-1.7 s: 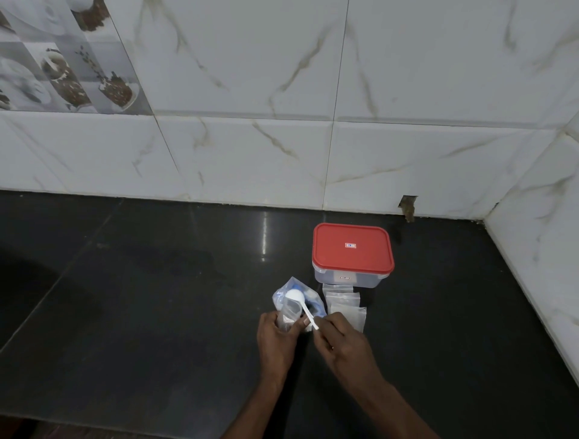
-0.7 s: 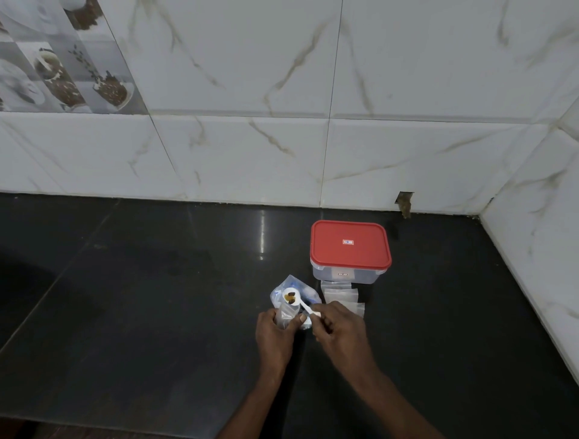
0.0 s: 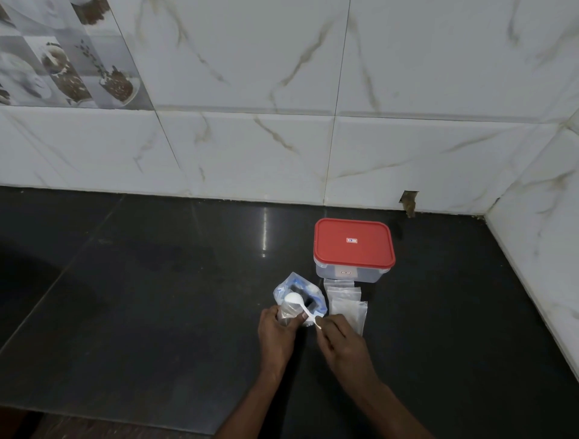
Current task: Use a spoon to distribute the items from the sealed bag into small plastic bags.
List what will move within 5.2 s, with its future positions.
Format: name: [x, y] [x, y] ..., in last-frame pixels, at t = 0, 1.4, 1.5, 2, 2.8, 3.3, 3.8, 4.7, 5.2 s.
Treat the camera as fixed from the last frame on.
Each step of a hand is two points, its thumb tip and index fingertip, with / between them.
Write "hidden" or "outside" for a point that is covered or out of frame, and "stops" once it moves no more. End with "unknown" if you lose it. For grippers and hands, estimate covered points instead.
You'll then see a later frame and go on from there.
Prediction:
small clear plastic bag: [289, 313] [304, 325] [307, 331] [329, 328] [323, 330] [330, 342] [338, 344] [331, 338] [332, 341]
left hand: [304, 315]/[290, 315] [314, 339]/[301, 319] [327, 355]/[301, 317] [327, 351]/[315, 327] [319, 340]/[318, 344] [320, 327]/[321, 328] [324, 327]/[324, 329] [317, 326]/[322, 328] [325, 325]/[334, 327]
right hand: [320, 327]/[316, 319] [317, 329]/[313, 331] [324, 330]/[318, 330] [344, 323]/[337, 318] [329, 343]/[330, 325] [332, 321]/[329, 320] [331, 322]/[331, 317] [331, 323]/[328, 321] [332, 325]/[330, 324]

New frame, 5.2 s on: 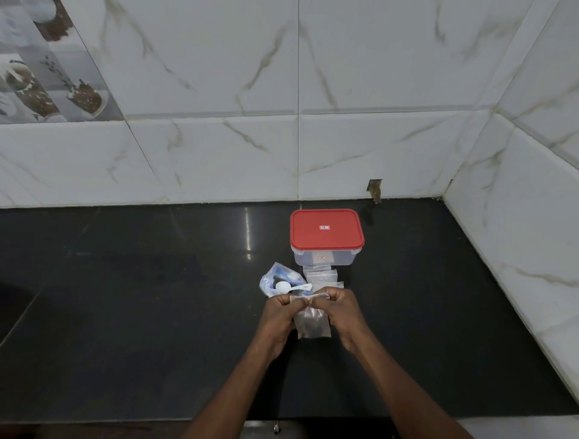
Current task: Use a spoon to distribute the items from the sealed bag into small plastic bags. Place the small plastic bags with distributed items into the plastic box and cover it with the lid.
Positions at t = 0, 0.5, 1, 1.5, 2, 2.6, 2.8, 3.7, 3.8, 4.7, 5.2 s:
small clear plastic bag: [312, 317] [311, 323] [315, 320] [317, 316] [319, 310] [321, 310] [319, 305] [332, 304] [332, 304] [325, 291] [325, 291]
left hand: [305, 304]/[313, 304] [307, 309]/[305, 303] [311, 306]/[307, 293] [309, 304]/[304, 288] [319, 301]/[310, 286] [315, 301]/[311, 292] [311, 303]/[309, 303] [315, 326]/[303, 323] [323, 327]/[307, 319] [288, 307]/[287, 308] [264, 283]/[261, 282]
right hand: [311, 303]/[309, 302] [311, 306]/[308, 306] [313, 305]/[312, 306] [317, 302]/[315, 307] [321, 300]/[320, 301] [318, 298]/[318, 303] [325, 297]/[326, 300] [335, 304]/[336, 304] [334, 304]/[341, 301] [336, 313]/[353, 291] [304, 300]/[307, 294]

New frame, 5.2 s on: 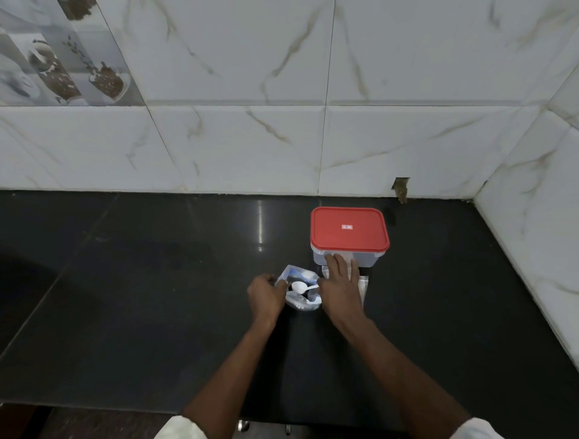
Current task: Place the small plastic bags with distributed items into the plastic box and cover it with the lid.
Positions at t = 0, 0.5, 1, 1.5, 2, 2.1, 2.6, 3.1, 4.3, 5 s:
white plastic measuring spoon: [307, 287] [306, 288] [384, 286] [373, 288] [377, 294] [378, 296] [384, 305] stops
large clear zip bag with blue seal: [299, 288] [293, 292] [299, 287] [304, 284] [299, 264] [298, 263] [312, 253] [324, 269] [320, 279] [315, 284]
left hand: [282, 282]/[278, 280] [278, 288]/[281, 284] [281, 283]/[278, 287] [285, 286]/[285, 289] [282, 270]/[284, 269] [283, 267]/[284, 267] [300, 249]/[293, 251] [299, 264]/[302, 260] [298, 270]/[300, 271] [281, 271]/[289, 264]
right hand: [322, 302]/[325, 295] [321, 306]/[323, 292] [388, 300]/[390, 296] [379, 294]/[380, 299] [324, 252]/[320, 261] [322, 246]/[319, 257] [321, 244]/[324, 249] [353, 262]/[349, 260] [331, 267]/[334, 266] [344, 260]/[341, 257]

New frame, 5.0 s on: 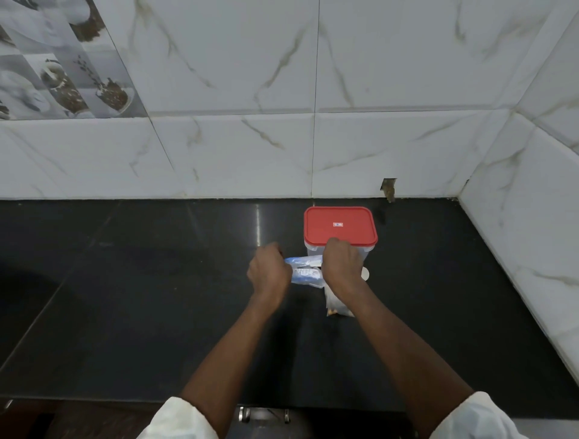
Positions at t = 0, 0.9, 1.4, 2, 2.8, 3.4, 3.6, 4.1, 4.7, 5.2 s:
large clear zip bag with blue seal: [306, 271] [309, 254] [309, 238] [312, 250] [317, 254] [329, 252] [328, 254] [300, 235] [303, 234] [315, 236]
left hand: [277, 264]/[284, 258] [278, 256]/[272, 256] [307, 265]/[303, 255] [290, 247]/[288, 238] [293, 264]/[287, 256] [278, 251]/[280, 245] [283, 259]/[285, 250] [260, 256]/[258, 250] [264, 256]/[261, 252] [277, 263]/[277, 257]
right hand: [334, 253]/[332, 250] [345, 251]/[341, 250] [345, 241]/[343, 242] [350, 233]/[351, 250] [333, 208]/[336, 219] [346, 201]/[349, 215] [346, 203]/[346, 209] [346, 252]/[347, 248] [353, 234]/[354, 228] [366, 214]/[376, 206]

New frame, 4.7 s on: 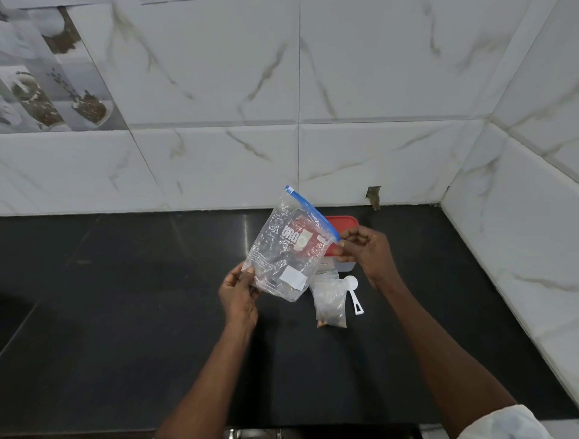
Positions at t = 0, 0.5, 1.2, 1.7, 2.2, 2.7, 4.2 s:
large clear zip bag with blue seal: [291, 246] [303, 248] [311, 245] [321, 247] [316, 247] [320, 250] [318, 271]
left hand: [251, 269]/[248, 265] [265, 276]/[266, 271] [283, 278]/[284, 280] [309, 283]/[295, 254] [280, 277]/[282, 256] [285, 266]/[287, 267] [288, 291]/[292, 274]
right hand: [340, 245]/[342, 238] [353, 225]/[362, 216] [343, 279]/[342, 267] [358, 276]/[354, 266] [355, 275]/[351, 266] [352, 277]/[347, 273] [342, 227]/[336, 241]

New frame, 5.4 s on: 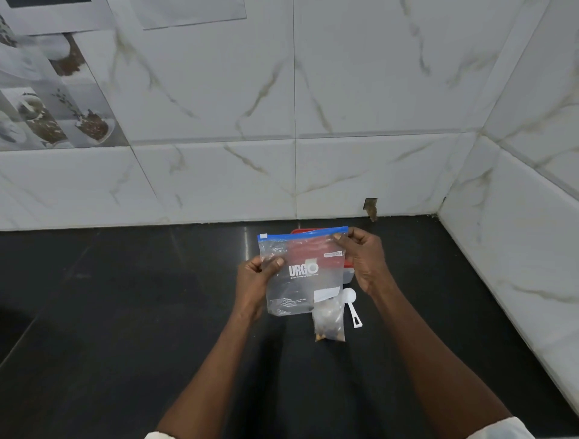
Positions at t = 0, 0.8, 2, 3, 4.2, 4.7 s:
large clear zip bag with blue seal: [303, 272] [293, 268] [298, 277] [274, 262] [263, 276] [263, 274]
left hand: [283, 263]/[282, 258] [258, 243]/[259, 242] [264, 244]/[267, 235] [242, 245]/[247, 238] [239, 279]/[247, 255] [239, 263]/[238, 241]
right hand: [334, 237]/[333, 234] [322, 243]/[322, 238] [291, 235]/[295, 234] [308, 269]/[307, 268] [272, 325]/[274, 304] [263, 322]/[279, 302]

